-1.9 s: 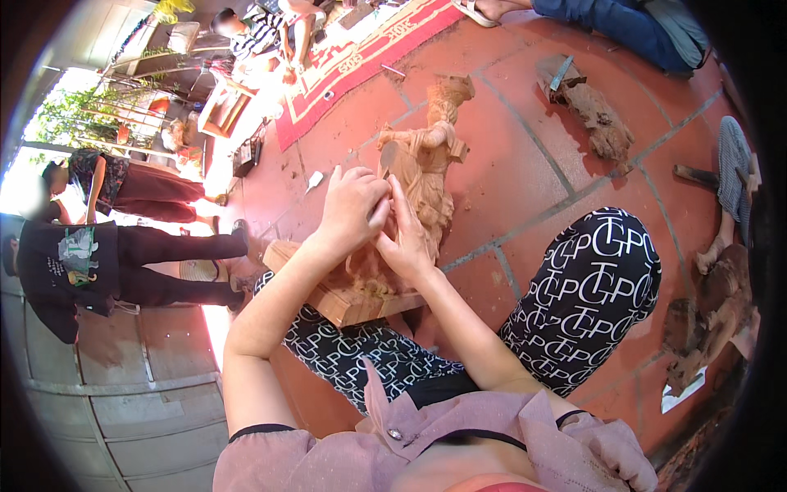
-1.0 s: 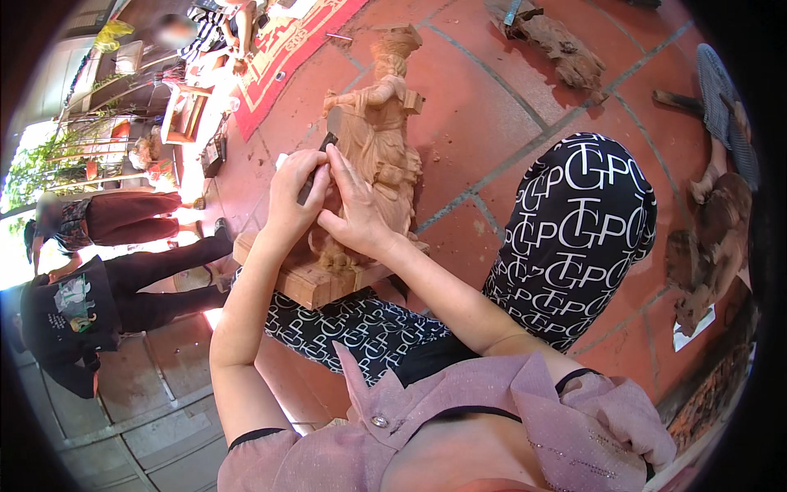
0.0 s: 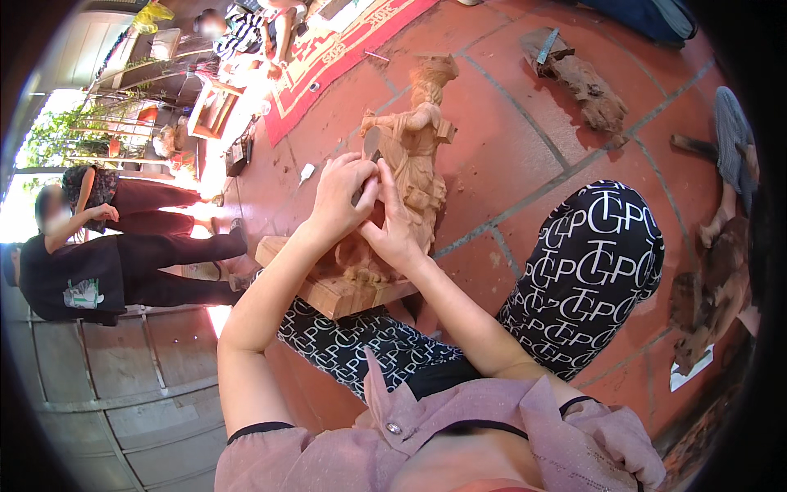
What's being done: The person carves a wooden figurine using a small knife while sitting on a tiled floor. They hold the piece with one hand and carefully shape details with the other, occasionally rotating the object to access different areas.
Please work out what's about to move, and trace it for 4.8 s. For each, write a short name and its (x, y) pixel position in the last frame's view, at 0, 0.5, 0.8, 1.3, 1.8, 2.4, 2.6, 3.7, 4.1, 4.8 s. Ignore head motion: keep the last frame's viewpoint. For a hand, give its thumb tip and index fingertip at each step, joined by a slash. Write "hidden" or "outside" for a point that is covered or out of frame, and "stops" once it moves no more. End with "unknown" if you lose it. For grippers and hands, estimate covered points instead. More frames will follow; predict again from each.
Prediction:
small carving knife: (362, 187) (357, 195) (353, 197) (353, 190) (349, 193) (343, 192) (350, 186) (380, 185) (373, 182) (363, 189)
carved wooden figurine: (396, 191) (395, 192) (395, 192) (393, 192) (391, 192) (392, 197) (395, 196) (376, 204) stops
left hand: (373, 180)/(373, 178) (369, 184)/(368, 182) (365, 186)/(363, 184) (367, 184)/(370, 180) (361, 184)/(362, 180) (358, 191)/(359, 182) (367, 185)/(368, 176) (382, 181)/(380, 177) (377, 181)/(375, 177) (371, 184)/(371, 182)
right hand: (352, 219)/(381, 164) (358, 221)/(380, 166) (361, 219)/(375, 167) (364, 218)/(380, 168) (362, 221)/(375, 167) (351, 229)/(371, 172) (353, 223)/(377, 169) (363, 210)/(392, 161) (363, 214)/(386, 162) (368, 215)/(383, 164)

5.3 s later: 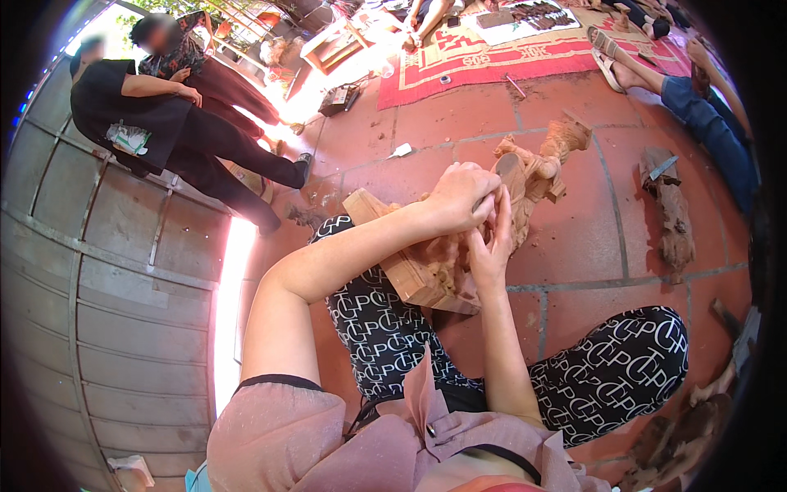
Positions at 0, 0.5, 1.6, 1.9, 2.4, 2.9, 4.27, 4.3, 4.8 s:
carved wooden figurine: (482, 216) (479, 218) (482, 219) (483, 218) (483, 217) (482, 217) (498, 224) (495, 224) (482, 219)
right hand: (468, 224)/(506, 188) (467, 225)/(502, 190) (466, 226)/(506, 190) (464, 225)/(503, 191) (464, 224)/(501, 190) (467, 220)/(505, 188) (467, 227)/(477, 207) stops

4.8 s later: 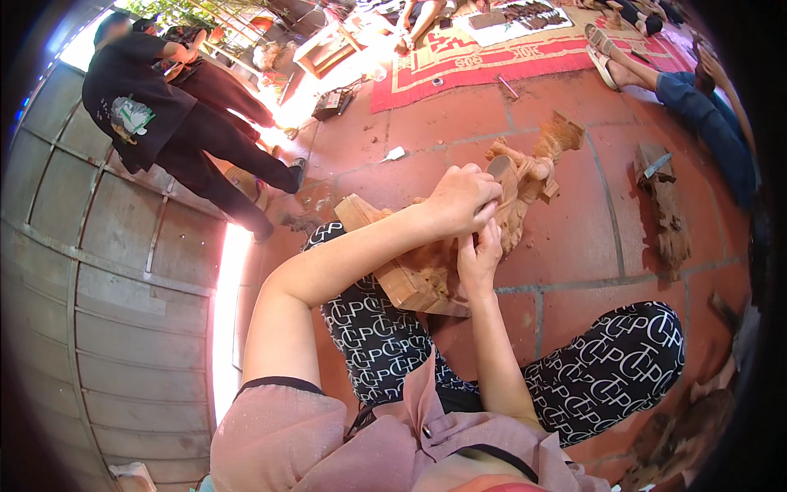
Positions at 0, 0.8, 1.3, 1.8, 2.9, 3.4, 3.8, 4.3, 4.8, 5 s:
small carving knife: (487, 204) (482, 196) (473, 193) (454, 193) (474, 199) (469, 192) (480, 195) (474, 187) (477, 198) (468, 197)
left hand: (489, 206)/(488, 204) (488, 198)/(491, 195) (483, 197)/(486, 196) (471, 195)/(474, 191) (484, 199)/(484, 198) (482, 196)/(479, 193) (491, 198)/(489, 196) (488, 193)/(490, 194) (484, 203)/(483, 202) (481, 201)/(481, 198)

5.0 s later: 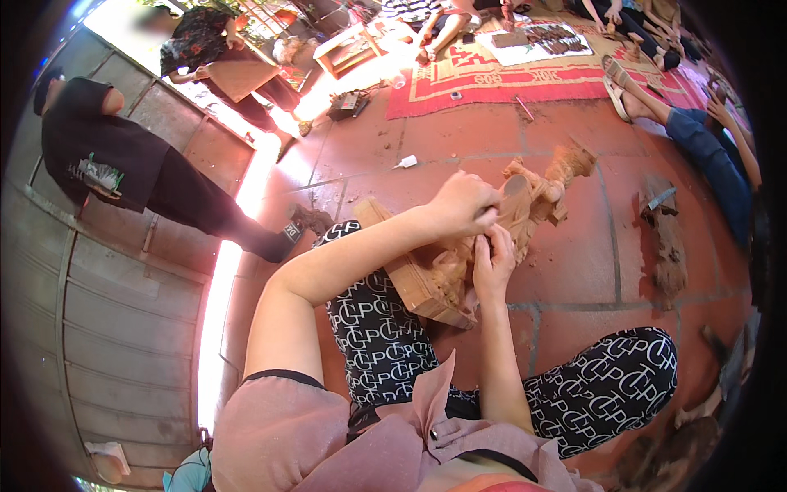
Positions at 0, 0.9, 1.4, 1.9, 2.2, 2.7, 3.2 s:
right hand: (481, 239)/(485, 228) (482, 240)/(483, 227) (483, 239)/(482, 226) (484, 238)/(486, 229) (484, 241)/(486, 230) (483, 239)/(485, 228) (504, 237)/(514, 218)

